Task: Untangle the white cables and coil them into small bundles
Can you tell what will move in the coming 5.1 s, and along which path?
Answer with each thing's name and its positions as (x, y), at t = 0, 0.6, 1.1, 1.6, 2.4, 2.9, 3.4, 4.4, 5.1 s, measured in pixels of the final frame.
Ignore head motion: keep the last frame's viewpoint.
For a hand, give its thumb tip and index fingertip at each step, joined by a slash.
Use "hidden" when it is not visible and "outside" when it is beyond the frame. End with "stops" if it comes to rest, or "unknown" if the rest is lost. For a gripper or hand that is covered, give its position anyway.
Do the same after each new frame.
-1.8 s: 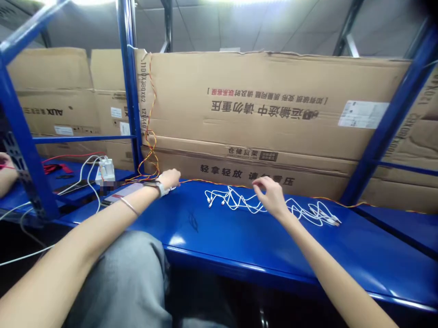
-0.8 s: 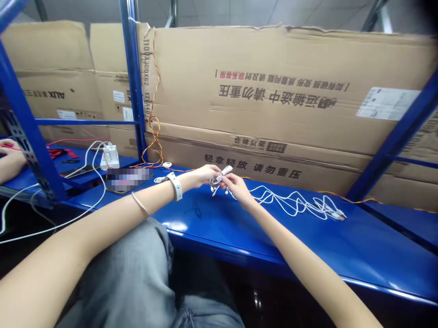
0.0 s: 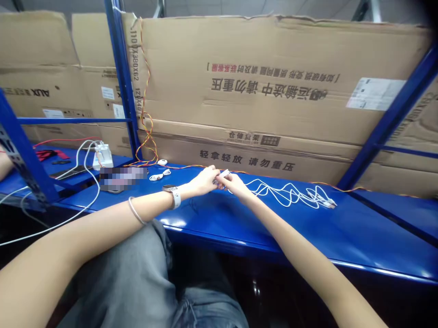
white cable: (222, 175) (219, 169) (209, 164) (215, 163) (209, 173) (199, 172) (202, 172) (217, 176) (248, 171)
left hand: (218, 184)/(218, 185) (224, 181)/(222, 176) (216, 168)/(215, 169) (221, 175)/(224, 178) (211, 187)/(208, 189) (204, 181)/(199, 181) (207, 160)/(209, 172) (220, 174)/(223, 176) (188, 156)/(193, 157)
right hand: (216, 177)/(218, 185) (223, 180)/(224, 185) (225, 176)/(225, 180) (236, 174)/(238, 177) (219, 188)/(218, 192) (208, 195)/(207, 198) (206, 184)/(204, 181) (218, 176)/(215, 175) (309, 172)/(310, 171)

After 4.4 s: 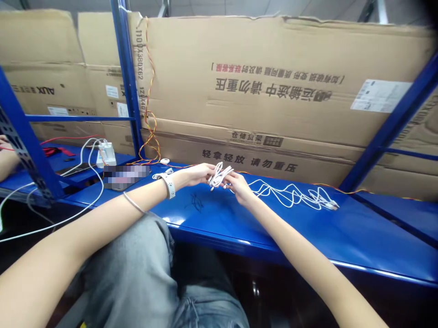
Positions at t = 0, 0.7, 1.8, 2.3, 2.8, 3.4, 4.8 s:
white cable: (220, 176) (250, 171) hidden hidden hidden hidden hidden
white cable: (165, 173) (165, 173) (165, 173) hidden hidden (214, 164) (218, 164)
left hand: (223, 174)/(226, 176) (191, 155)/(196, 156) (171, 168)/(168, 167) (186, 172)/(183, 169) (191, 169)/(190, 165) (217, 174)/(218, 167) (221, 177)/(223, 170)
right hand: (221, 176)/(218, 175) (312, 173)/(313, 172) (326, 184)/(330, 184) (286, 171)/(284, 170) (209, 176)/(205, 173) (213, 172)/(214, 170) (223, 171)/(221, 175)

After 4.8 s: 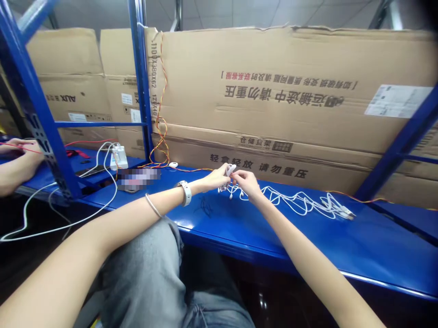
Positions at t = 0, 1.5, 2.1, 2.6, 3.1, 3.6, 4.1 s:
white cable: (231, 170) (213, 166) (206, 185) (205, 174) (222, 182) (229, 180) (227, 174)
left hand: (230, 182)/(232, 175) (231, 171)/(232, 175) (203, 194)/(204, 196) (221, 162)/(217, 172) (225, 167)/(227, 175) (231, 182)/(239, 179) (224, 169)/(226, 164)
right hand: (232, 176)/(230, 180) (241, 170)/(236, 172) (217, 203)/(219, 207) (215, 190)/(218, 192) (219, 181)/(224, 183) (223, 179)/(232, 181) (231, 177)/(234, 174)

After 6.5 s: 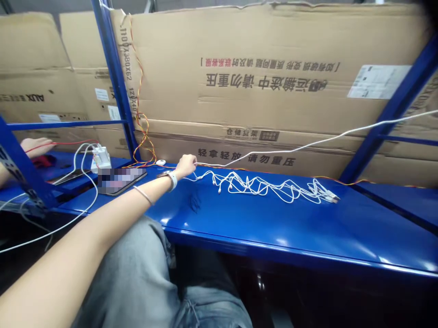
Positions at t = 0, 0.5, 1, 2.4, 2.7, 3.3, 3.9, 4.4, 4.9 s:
white cable: (301, 147) (276, 187) (273, 189) (222, 169) (232, 173) (213, 183) (223, 185) (210, 181) (220, 176)
left hand: (195, 165)/(198, 165) (197, 169)/(198, 169) (191, 179)/(191, 180) (216, 157)/(220, 160) (230, 159)/(239, 163) (213, 170)/(214, 172) (221, 166)/(232, 169) (216, 168)/(213, 172) (236, 178)/(229, 170)

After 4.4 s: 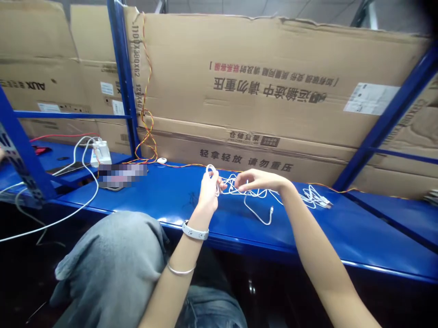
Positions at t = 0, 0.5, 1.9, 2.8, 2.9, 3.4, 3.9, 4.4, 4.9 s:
white cable: (215, 180) (225, 176) (204, 174) (230, 183) (231, 187) (230, 192) (229, 181) (228, 175) (229, 177)
left hand: (221, 169)/(218, 172) (240, 179)/(233, 172) (199, 166)/(204, 165) (236, 173)/(241, 172) (235, 170)/(243, 173) (243, 188)/(245, 184) (241, 180)/(239, 172) (241, 179)/(239, 170) (245, 178)/(238, 166)
right hand: (239, 189)/(238, 189) (239, 176)/(240, 179) (215, 196)/(215, 192) (238, 178)/(240, 178) (234, 175)/(237, 176) (234, 175)/(227, 177) (231, 168)/(235, 171) (231, 173)/(228, 168) (235, 174)/(227, 169)

